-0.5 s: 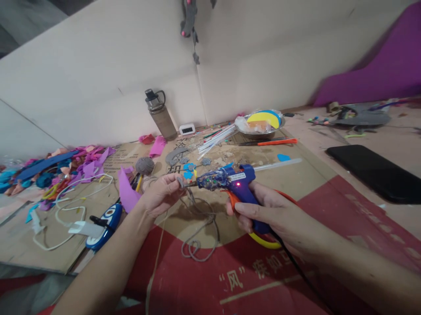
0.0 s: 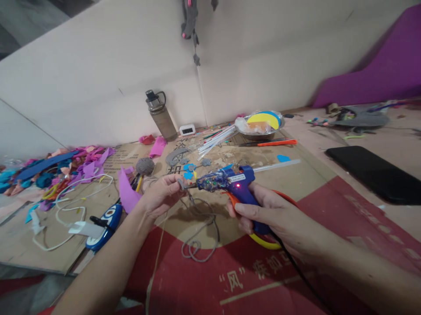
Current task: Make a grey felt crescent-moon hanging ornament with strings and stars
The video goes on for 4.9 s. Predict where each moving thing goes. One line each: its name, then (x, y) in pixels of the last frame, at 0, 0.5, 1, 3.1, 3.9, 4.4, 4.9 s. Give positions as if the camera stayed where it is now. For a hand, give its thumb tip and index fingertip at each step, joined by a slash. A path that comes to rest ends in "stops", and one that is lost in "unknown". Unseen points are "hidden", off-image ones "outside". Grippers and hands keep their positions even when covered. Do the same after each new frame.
blue hot glue gun: (234, 180) (234, 181) (235, 182) (256, 160) (253, 153) (240, 159) (214, 173)
grey yarn string: (201, 233) (201, 233) (201, 233) (199, 232) (198, 232) (194, 238) (194, 240)
small grey felt star: (184, 183) (184, 184) (184, 184) (174, 180) (174, 179) (170, 178) (167, 177)
small grey felt star: (191, 202) (192, 203) (192, 203) (185, 197) (182, 195) (181, 199) (174, 202)
left hand: (181, 185)/(183, 185) (181, 186)/(182, 186) (181, 186)/(181, 186) (172, 185)/(173, 185) (171, 182)/(174, 180) (167, 181)/(171, 181) (161, 182)/(167, 181)
right hand: (232, 205)/(234, 201) (232, 205)/(236, 203) (232, 204)/(236, 202) (253, 168)/(258, 172) (251, 155)/(250, 159) unknown

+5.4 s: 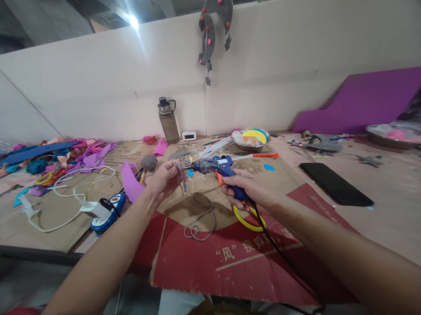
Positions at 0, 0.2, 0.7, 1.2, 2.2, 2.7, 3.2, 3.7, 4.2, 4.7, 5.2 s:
blue hot glue gun: (219, 165) (219, 165) (224, 163) (226, 162) (229, 160) (235, 155) (246, 159) (255, 162) stops
grey yarn string: (200, 218) (200, 218) (201, 217) (201, 217) (202, 216) (202, 216) (202, 213) (205, 217) stops
small grey felt star: (181, 166) (181, 166) (178, 163) (180, 164) (183, 166) (182, 167) (184, 166) (189, 161) (195, 161) (194, 166) (193, 172)
small grey felt star: (185, 186) (187, 184) (184, 182) (186, 183) (189, 185) (191, 183) (193, 179) (196, 175) (199, 182) (209, 179) (216, 179)
left hand: (178, 168)/(178, 170) (177, 168)/(178, 169) (176, 165)/(176, 167) (179, 166)/(180, 167) (183, 169)/(182, 168) (182, 169)/(182, 169) (184, 167)/(182, 170) (188, 161)/(186, 166) (195, 162)/(192, 168) (195, 168)/(191, 169) (193, 174)/(190, 171)
right hand: (222, 180)/(228, 185) (221, 180)/(227, 184) (226, 180)/(232, 183) (228, 178)/(232, 181) (229, 178)/(235, 179) (233, 170)/(240, 173) unknown

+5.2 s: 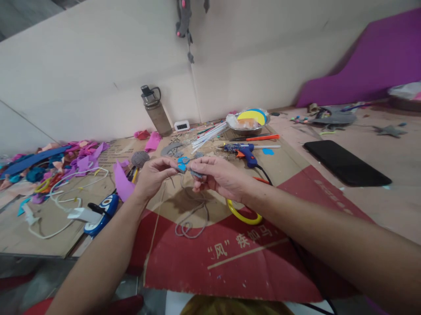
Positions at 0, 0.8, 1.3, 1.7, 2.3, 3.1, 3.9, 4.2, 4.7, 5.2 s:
small grey felt star: (178, 169) (177, 167) (176, 168) (174, 167) (174, 167) (169, 173) (175, 175) stops
left hand: (178, 171)/(175, 168) (176, 168)/(172, 166) (176, 168)/(172, 166) (174, 168)/(171, 166) (175, 168)/(170, 166) (172, 174)/(166, 171) (176, 175)/(171, 173) stops
right hand: (190, 165)/(196, 171) (189, 178)/(188, 177) (189, 178)/(188, 178) (189, 178)/(189, 178) (189, 176)/(192, 179) (191, 170)/(194, 174) (187, 183)/(190, 185) (187, 183)/(190, 187) (190, 181)/(191, 185) (185, 188)/(190, 192)

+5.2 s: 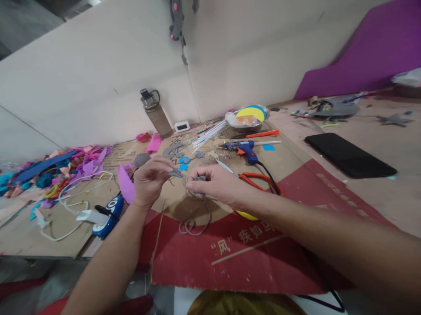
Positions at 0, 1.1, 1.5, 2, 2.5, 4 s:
small grey felt star: (176, 174) (175, 168) (177, 166) (177, 163) (175, 161) (173, 161)
small grey felt star: (199, 179) (197, 183) (197, 181) (199, 174) (199, 170) (206, 169)
left hand: (175, 174)/(171, 172) (176, 168)/(169, 167) (176, 167)/(171, 165) (176, 165)/(171, 164) stops
right hand: (186, 187)/(191, 191) (183, 182)/(188, 189) (185, 180)/(191, 184) (191, 184)/(192, 172) (193, 173)/(189, 179) (203, 176)/(201, 182)

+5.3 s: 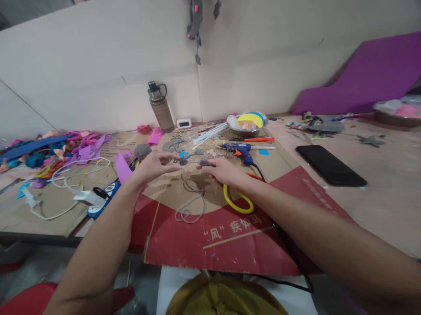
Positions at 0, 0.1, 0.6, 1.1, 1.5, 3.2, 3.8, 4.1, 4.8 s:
small grey felt star: (183, 162) (183, 164) (182, 166) (184, 170) (184, 176) (185, 175) stops
small grey felt star: (205, 163) (205, 163) (204, 167) (202, 173) (200, 176) hidden (207, 177) stops
left hand: (180, 168)/(181, 161) (182, 164)/(181, 164) (182, 163)/(174, 170) (184, 168)/(178, 173) (184, 172)/(176, 178) (182, 168)/(180, 171) (175, 163)/(175, 164) (173, 153)/(174, 154) (185, 165)/(189, 165)
right hand: (203, 168)/(196, 169) (203, 169)/(196, 169) (208, 169)/(195, 167) (206, 171)/(197, 168) (208, 179)/(196, 172) (203, 181)/(190, 175) (199, 163)/(200, 164) (194, 158)/(193, 162) (195, 164)/(188, 167)

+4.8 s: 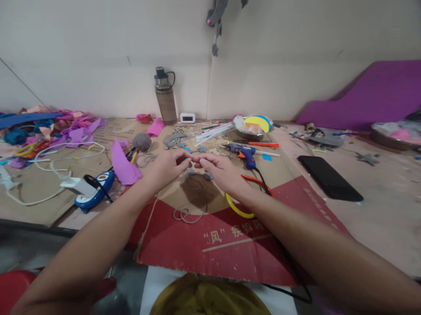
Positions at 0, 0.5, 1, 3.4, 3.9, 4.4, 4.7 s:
grey felt crescent moon: (172, 138) (172, 138) (172, 138) (175, 124) (186, 119) (206, 129) (205, 131)
left hand: (190, 161)/(193, 161) (186, 162)/(187, 163) (177, 145)/(179, 156) (172, 127)/(166, 127) (176, 123)/(173, 123) (181, 127)/(187, 138) (191, 142)/(187, 145)
right hand: (201, 161)/(192, 163) (200, 163)/(188, 164) (196, 174)/(185, 153) (211, 155)/(204, 154) (216, 145)/(212, 140) (219, 142)/(218, 146) (221, 137)/(217, 145)

